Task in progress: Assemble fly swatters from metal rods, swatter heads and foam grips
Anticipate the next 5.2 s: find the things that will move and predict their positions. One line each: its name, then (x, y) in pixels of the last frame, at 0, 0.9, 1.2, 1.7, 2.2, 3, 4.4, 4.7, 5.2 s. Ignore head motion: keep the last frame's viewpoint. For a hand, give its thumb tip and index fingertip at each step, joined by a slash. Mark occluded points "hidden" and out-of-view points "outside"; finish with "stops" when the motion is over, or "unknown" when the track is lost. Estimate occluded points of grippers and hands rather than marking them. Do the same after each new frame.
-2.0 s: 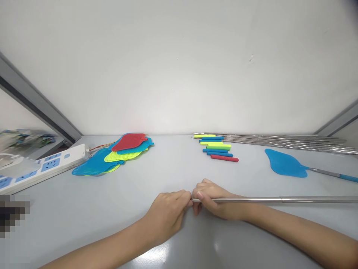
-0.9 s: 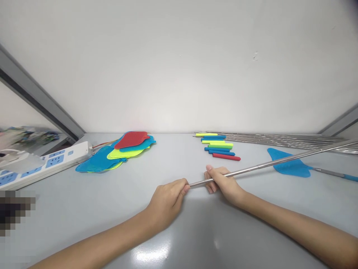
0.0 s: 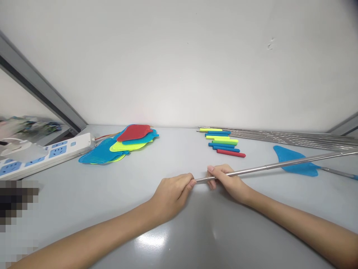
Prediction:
telescopic metal rod: (263, 168) (263, 161) (265, 166) (265, 167) (266, 170) (273, 174) (272, 150) (269, 141) (269, 135)
right hand: (209, 168)/(216, 190) (232, 155)/(242, 167) (231, 158)/(240, 172) (231, 160)/(239, 174) (232, 161)/(237, 176) (236, 161)/(240, 180) (235, 147)/(241, 164) (249, 134)/(257, 147) (260, 123)/(270, 134)

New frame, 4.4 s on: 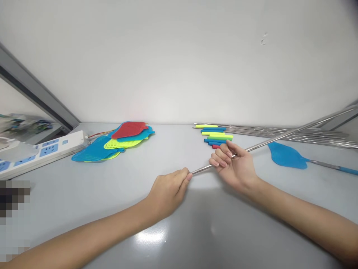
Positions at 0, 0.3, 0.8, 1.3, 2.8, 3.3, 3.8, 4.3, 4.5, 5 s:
telescopic metal rod: (263, 143) (260, 135) (260, 129) (256, 136) (260, 140) (261, 141) (258, 144) (256, 142) (256, 141) (270, 132)
right hand: (228, 142)/(234, 158) (242, 129)/(250, 142) (252, 118)/(262, 129) (248, 125)/(256, 136) (249, 127)/(255, 142) (251, 128)/(255, 143) (246, 132)/(251, 146) (245, 130)/(251, 143) (246, 130)/(253, 142) (260, 119)/(268, 133)

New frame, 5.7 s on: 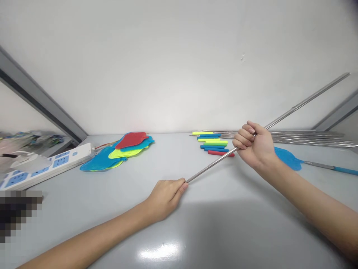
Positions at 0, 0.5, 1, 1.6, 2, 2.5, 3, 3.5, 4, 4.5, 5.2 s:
telescopic metal rod: (257, 132) (259, 133) (256, 139) (256, 140) (253, 141) (252, 142) (250, 142) (253, 140) (256, 143) (257, 143) (250, 147)
right hand: (247, 123)/(255, 134) (248, 124)/(255, 137) (249, 127)/(256, 141) (247, 129)/(256, 142) (244, 130)/(255, 142) (244, 131)/(253, 142) (242, 133)/(252, 142) (244, 130)/(254, 141) (247, 130)/(254, 145) (248, 131)/(254, 146) (241, 136)/(246, 149)

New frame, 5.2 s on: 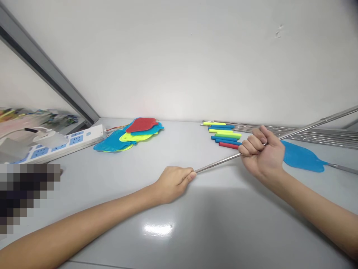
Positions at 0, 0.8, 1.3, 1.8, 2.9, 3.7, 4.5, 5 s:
telescopic metal rod: (273, 141) (294, 149) (285, 151) (281, 153) (278, 154) (274, 147) (273, 147) (272, 154)
left hand: (196, 174)/(185, 184) (195, 175)/(186, 184) (194, 175)/(184, 185) (194, 174)/(186, 184) (195, 175)/(186, 184) (197, 176)/(188, 183) (196, 174)/(193, 181) (195, 177)/(190, 184)
right hand: (262, 128)/(265, 143) (277, 129)/(279, 151) (271, 135)/(274, 155) (265, 138)/(269, 155) (258, 142)/(262, 156) (252, 138)/(258, 150) (252, 139)/(258, 150) (251, 144)/(256, 157)

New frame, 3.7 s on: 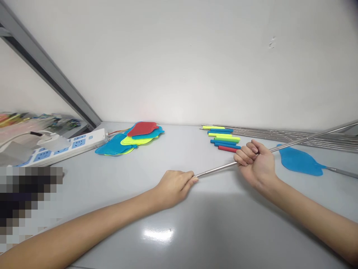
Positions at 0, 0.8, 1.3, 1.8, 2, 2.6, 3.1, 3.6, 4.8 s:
telescopic metal rod: (271, 150) (270, 151) (270, 157) (268, 159) (269, 159) (269, 153) (276, 142) (277, 142) (274, 145)
right hand: (250, 141)/(257, 153) (250, 142)/(256, 153) (249, 148)/(254, 160) (248, 147)/(252, 161) (248, 147)/(251, 161) (246, 145)/(250, 158) (258, 132)/(263, 147) (256, 133)/(263, 145) (253, 136)/(260, 148)

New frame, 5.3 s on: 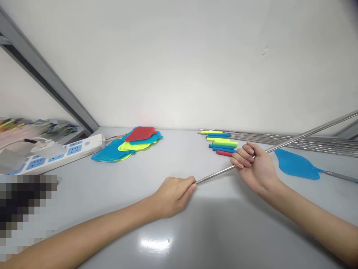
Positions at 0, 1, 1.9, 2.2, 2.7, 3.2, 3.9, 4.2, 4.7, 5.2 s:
telescopic metal rod: (268, 151) (270, 161) (270, 167) (271, 168) (270, 170) (266, 164) (270, 149) (273, 146) (275, 151) (265, 158)
right hand: (246, 143)/(254, 154) (252, 148)/(254, 163) (252, 153)/(251, 168) (252, 153)/(252, 169) (247, 155)/(250, 171) (242, 154)/(247, 167) (248, 139)/(254, 152) (252, 137)/(256, 151) (252, 140)/(256, 155) (250, 146)/(250, 160)

